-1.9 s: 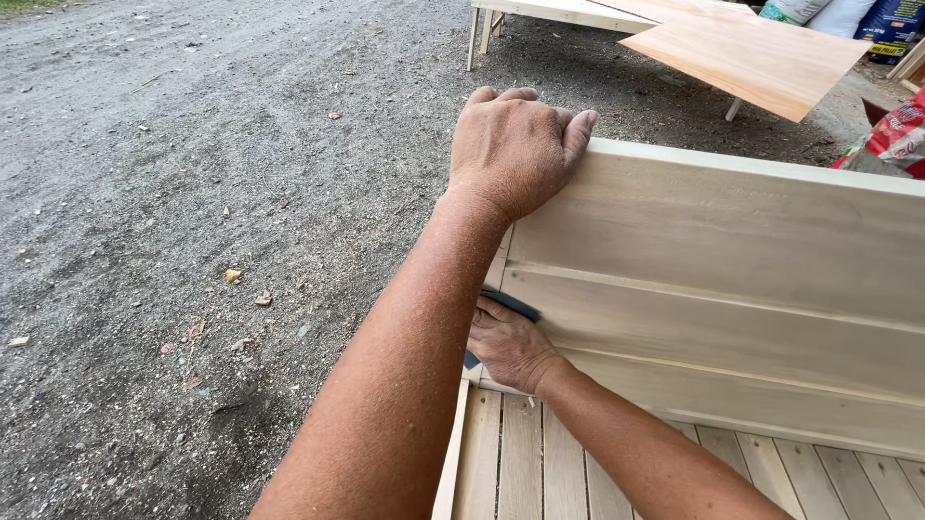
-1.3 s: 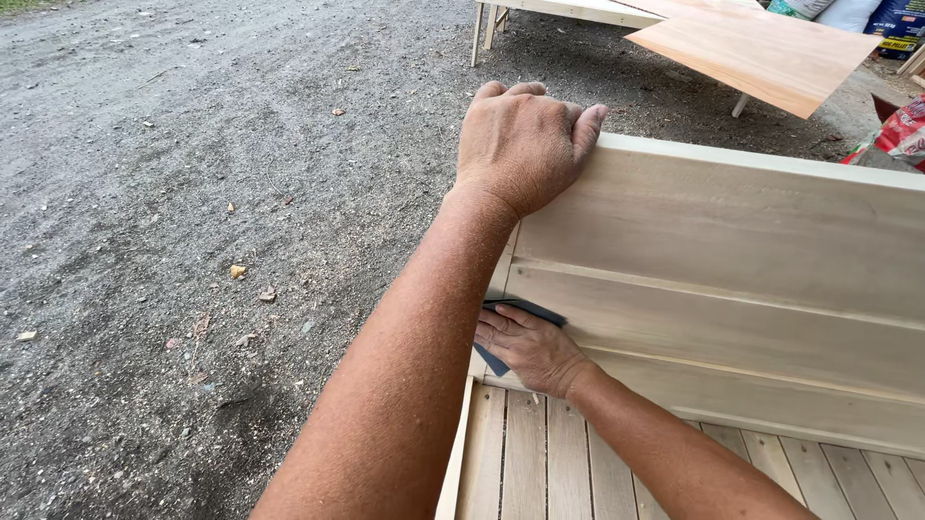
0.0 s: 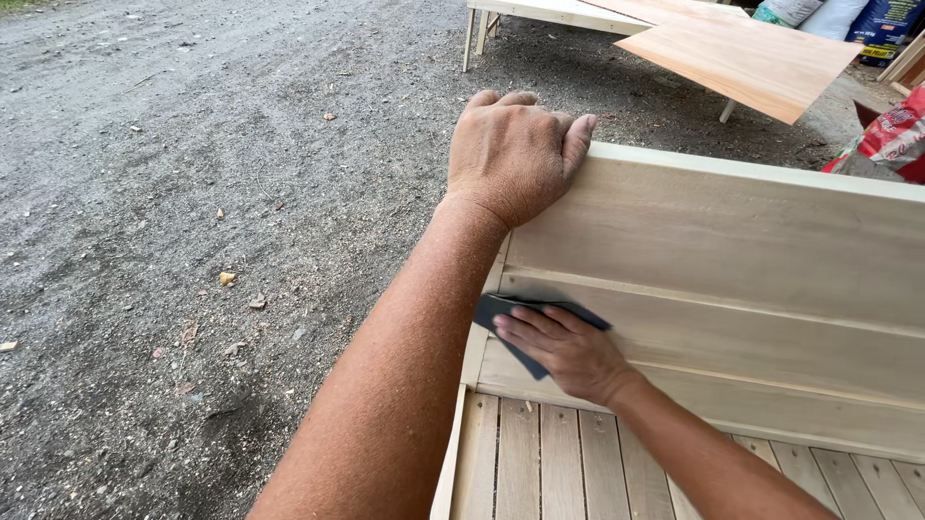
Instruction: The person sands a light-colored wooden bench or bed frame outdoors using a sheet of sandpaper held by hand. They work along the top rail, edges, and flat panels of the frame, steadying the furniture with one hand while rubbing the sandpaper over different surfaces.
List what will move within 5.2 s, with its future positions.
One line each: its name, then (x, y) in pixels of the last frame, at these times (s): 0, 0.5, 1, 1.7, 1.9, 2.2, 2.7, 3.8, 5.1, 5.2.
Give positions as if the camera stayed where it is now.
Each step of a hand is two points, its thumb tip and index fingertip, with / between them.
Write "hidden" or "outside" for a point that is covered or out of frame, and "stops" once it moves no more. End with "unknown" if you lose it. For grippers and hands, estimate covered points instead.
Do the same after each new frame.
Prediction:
dark gray sandpaper sheet: (538, 325) (504, 288) (524, 290) (494, 289) (475, 361) (501, 295) (497, 330) (495, 331) (485, 319) (485, 286)
left hand: (590, 117)/(558, 148) (582, 119)/(555, 143) (586, 118)/(555, 145) (576, 137)/(559, 138) (552, 144)/(555, 122) (537, 146)/(548, 112) (519, 180)/(503, 121) (446, 263)/(453, 254) (404, 218)/(386, 182) (400, 219)/(386, 188)
right hand: (540, 349)/(503, 330) (507, 317)/(471, 295) (516, 319)/(486, 295) (485, 326)/(459, 303) (474, 386)/(441, 359) (496, 335)/(463, 308) (489, 361)/(459, 337) (489, 365)/(459, 336) (475, 336)/(442, 307) (477, 311)/(444, 282)

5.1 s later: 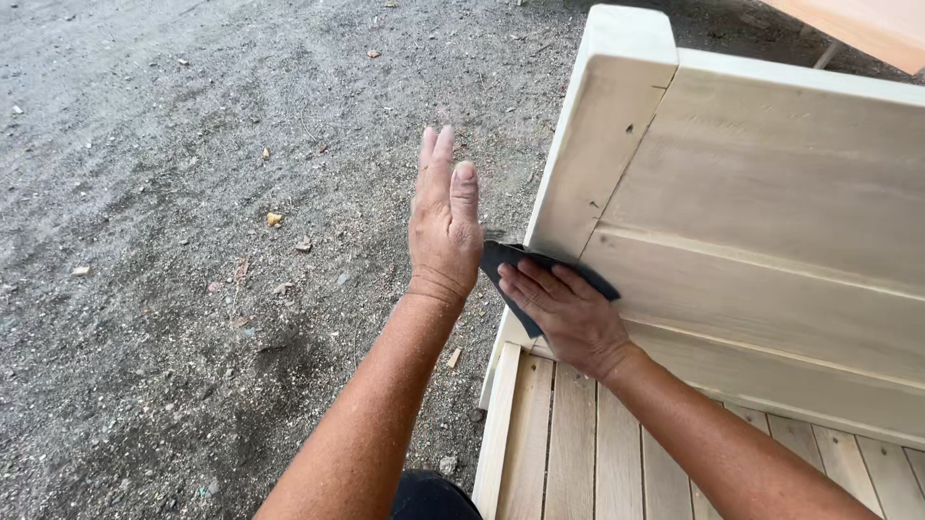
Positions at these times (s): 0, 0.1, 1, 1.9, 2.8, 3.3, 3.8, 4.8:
dark gray sandpaper sheet: (542, 277) (546, 242) (576, 225) (605, 63) (576, 92) (541, 205) (529, 285) (615, 83)
left hand: (469, 162)/(448, 121) (463, 163)/(447, 128) (492, 146)/(502, 127) (499, 149)/(513, 131) (425, 136)/(433, 116) (421, 147)/(428, 129) (422, 171)/(430, 155) (447, 156)/(455, 141)
right hand: (530, 295)/(496, 262) (535, 269)/(501, 235) (556, 241)/(524, 198) (553, 158)/(538, 100) (544, 162)/(524, 112) (534, 242)/(509, 197) (530, 313)/(499, 276) (555, 162)/(543, 103)

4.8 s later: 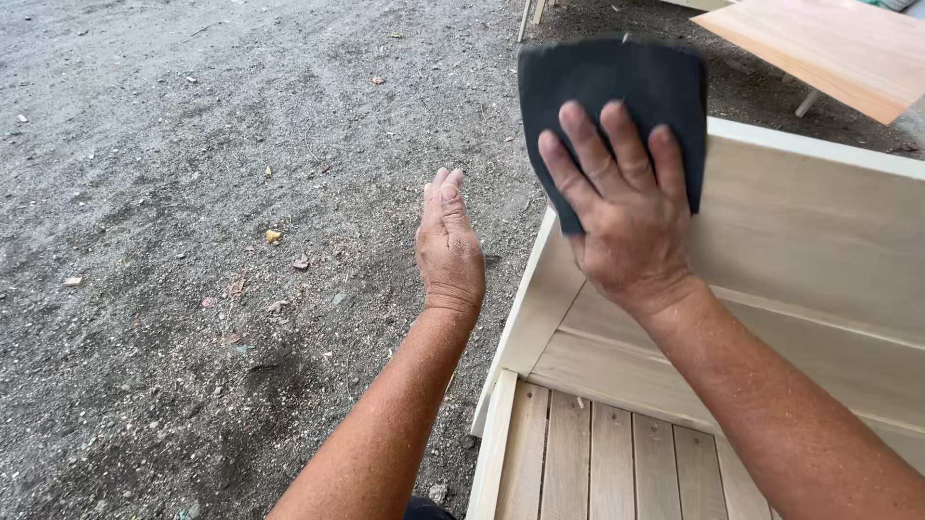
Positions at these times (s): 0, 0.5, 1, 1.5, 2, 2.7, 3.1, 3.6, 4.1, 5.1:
dark gray sandpaper sheet: (614, 127) (652, 85) (615, 79) (597, 78) (630, 100) (567, 341) (588, 329) (684, 369) (559, 324) (682, 349)
left hand: (452, 186)/(459, 171) (476, 152)/(493, 145) (567, 182)/(549, 130) (585, 181)/(554, 136) (508, 192)/(512, 152) (603, 237)/(660, 172) (592, 253)/(649, 190) (591, 252)/(646, 194) (606, 234)/(682, 176) (591, 247)/(646, 202)
right hand: (555, 197)/(546, 142) (635, 127)/(624, 96) (566, 118)/(556, 93) (536, 92)/(536, 93) (565, 191)/(562, 139) (545, 355)/(522, 329) (558, 351)/(538, 323) (670, 394)/(641, 354) (550, 345)/(523, 319) (671, 371)/(641, 336)

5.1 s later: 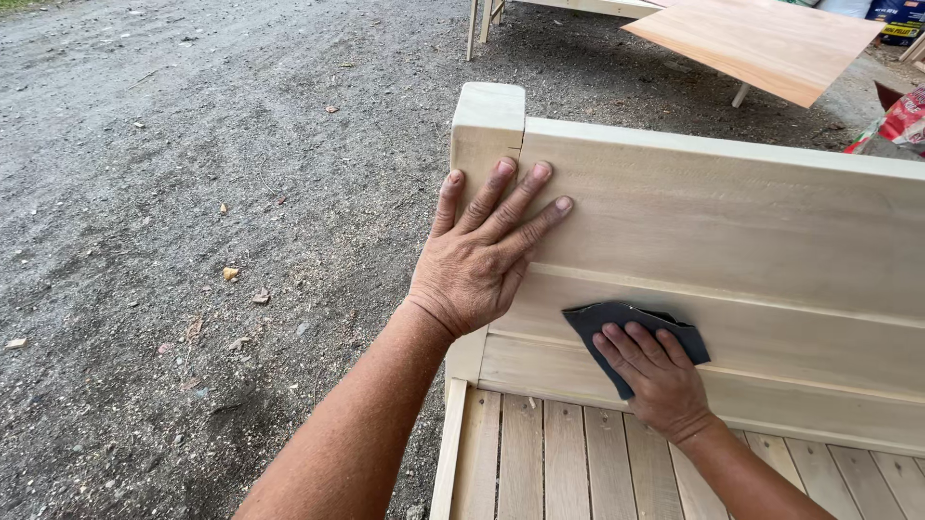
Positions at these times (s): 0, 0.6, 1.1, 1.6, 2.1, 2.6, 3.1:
dark gray sandpaper sheet: (633, 339) (601, 303) (518, 293) (597, 308) (623, 304) (546, 309) (884, 366)
left hand: (522, 251)/(566, 203) (529, 249)/(545, 187) (534, 252)/(544, 188) (527, 249)/(543, 186) (512, 252)/(526, 190) (509, 259)/(516, 192) (573, 323)/(616, 285)
right hand: (626, 363)/(593, 331) (594, 334)/(560, 303) (491, 326)/(474, 299) (584, 340)/(554, 304) (601, 333)/(583, 299) (545, 343)/(527, 304) (825, 332)/(877, 332)

